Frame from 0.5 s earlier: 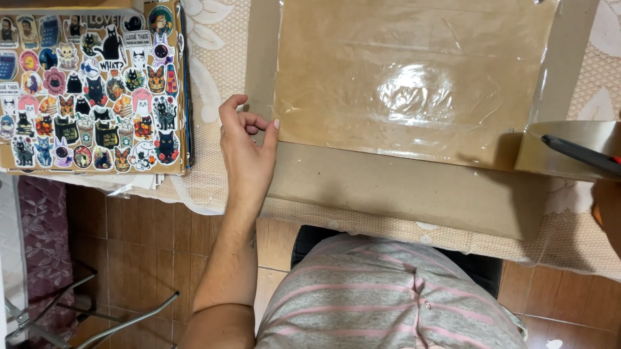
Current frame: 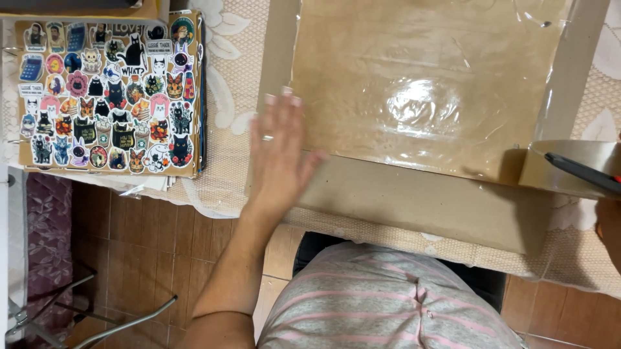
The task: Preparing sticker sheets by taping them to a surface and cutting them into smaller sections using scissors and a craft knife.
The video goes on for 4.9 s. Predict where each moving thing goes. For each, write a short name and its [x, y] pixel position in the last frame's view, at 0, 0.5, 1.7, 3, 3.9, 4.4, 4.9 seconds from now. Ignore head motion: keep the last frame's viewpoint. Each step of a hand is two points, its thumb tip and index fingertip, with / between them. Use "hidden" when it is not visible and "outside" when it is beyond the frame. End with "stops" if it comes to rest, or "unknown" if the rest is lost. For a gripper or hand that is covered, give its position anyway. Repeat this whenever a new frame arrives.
large roll of clear packing tape: [572, 169] [567, 163] [587, 169] [607, 160] [614, 162] outside outside
black and red craft knife: [587, 174] [589, 172] outside [560, 199] outside outside outside
left hand: [325, 150]/[297, 102] [426, 201]/[405, 127] [455, 230]/[499, 162] [471, 229]/[510, 173] [469, 225]/[520, 173] [470, 223]/[525, 168] [468, 229]/[517, 160]
right hand: [603, 200]/[611, 218] outside/[619, 133] outside [521, 230]/[538, 185] outside outside outside

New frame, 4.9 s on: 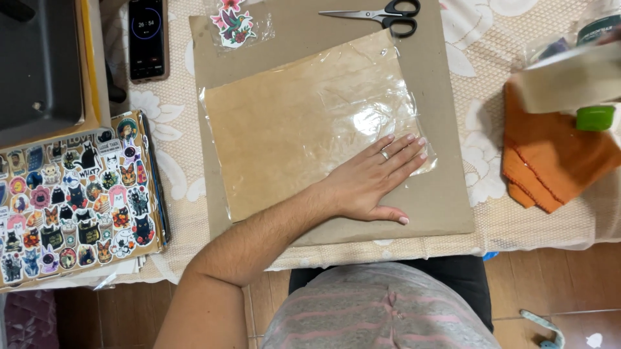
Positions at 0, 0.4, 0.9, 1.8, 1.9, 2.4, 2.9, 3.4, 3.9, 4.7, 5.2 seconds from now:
brown paper sheet with food-brand stickers: [315, 124] [315, 124] [315, 124] [315, 124] [315, 124] [315, 124] [315, 124] [313, 129] [319, 136] [303, 132] [319, 140]
large roll of clear packing tape: [571, 80] [493, 102] [434, 115] [396, 127] [396, 127] [404, 141] [385, 157] [513, 11] [506, 27] stops
black and red craft knife: [558, 103] [585, 109] [498, 150] [467, 125] stops
left hand: [407, 227]/[424, 158] [394, 118]/[399, 100] [389, 104]/[389, 97] [393, 103]/[394, 51] [392, 103]/[394, 51] [407, 113]/[412, 77] [389, 134]/[384, 86] [235, 160]/[204, 137] [194, 148]/[199, 146] [200, 153]/[186, 158] [223, 151]/[211, 141]
right hand: [540, 118]/[526, 73] [522, 124]/[533, 82] [462, 135]/[468, 113] [421, 98]/[425, 101] [421, 98]/[421, 101] [422, 106]/[431, 90] [407, 192]/[400, 185] [490, 35]/outside [390, 102]/[409, 54] [416, 66]/[423, 63] [403, 76]/[413, 60]

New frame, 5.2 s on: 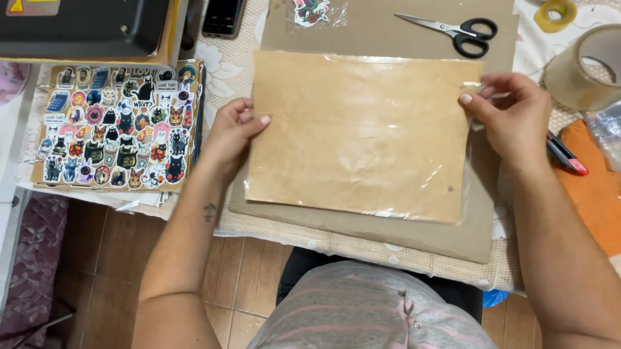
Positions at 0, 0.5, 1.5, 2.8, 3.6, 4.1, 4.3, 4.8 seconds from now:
brown paper sheet with food-brand stickers: [361, 136] [374, 136] [374, 136] [371, 133] [357, 126] [383, 112] [354, 142] [351, 135]
left hand: [270, 121]/[261, 109] [370, 113]/[372, 77] [349, 143]/[331, 103] [407, 223]/[421, 182] [365, 178]/[360, 154] [370, 200]/[369, 184] [328, 213]/[337, 198] [360, 196]/[370, 187]
right hand: [462, 96]/[478, 84] [352, 107]/[357, 74] [416, 134]/[433, 95] [458, 112]/[475, 104] [477, 129]/[486, 103] [449, 162]/[442, 149] [452, 164]/[450, 154] [436, 162]/[429, 150]

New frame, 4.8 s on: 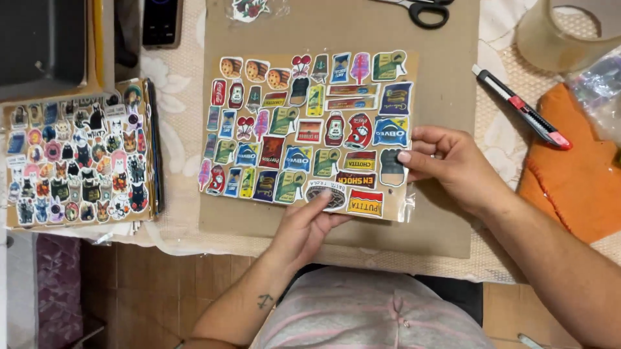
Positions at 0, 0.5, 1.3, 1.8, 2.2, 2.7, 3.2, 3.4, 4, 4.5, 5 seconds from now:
brown paper sheet with food-brand stickers: [309, 134] [309, 130] [311, 129] [312, 133] [315, 131] [314, 124] [314, 119] [315, 118] stops
left hand: [326, 199]/[337, 186] [332, 190]/[344, 181] [333, 193]/[347, 192] [333, 196]/[346, 186] [340, 221]/[362, 230] [403, 178]/[402, 172] [393, 169]/[391, 165] [392, 169]/[389, 166] [402, 208]/[408, 148] stops
right hand: [396, 155]/[390, 140] [411, 176]/[403, 170] [419, 163]/[410, 160] [418, 158]/[414, 151] [420, 155]/[431, 135] [420, 167]/[423, 127] [409, 164]/[421, 117] [415, 155]/[425, 116] [428, 147]/[435, 119] [429, 144]/[440, 149] [421, 140]/[438, 131]

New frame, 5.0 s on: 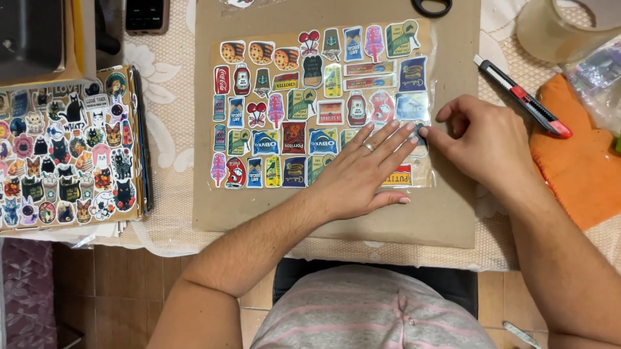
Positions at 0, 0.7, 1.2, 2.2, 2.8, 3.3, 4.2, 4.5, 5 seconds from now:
brown paper sheet with food-brand stickers: [320, 107] [320, 107] [320, 107] [320, 107] [320, 107] [316, 115] [208, 55] [189, 59] [221, 14]
left hand: [409, 201]/[415, 141] [409, 199]/[416, 142] [408, 199]/[417, 142] [403, 201]/[412, 148] [399, 197]/[406, 155] [395, 198]/[403, 163] [303, 197]/[309, 158] [299, 158]/[293, 136] [276, 120]/[284, 104]
right hand: [428, 130]/[444, 121] [440, 122]/[442, 129] [442, 119]/[467, 109] [459, 101]/[446, 63] [398, 35]/[391, 23] [378, 35]/[383, 35] unknown

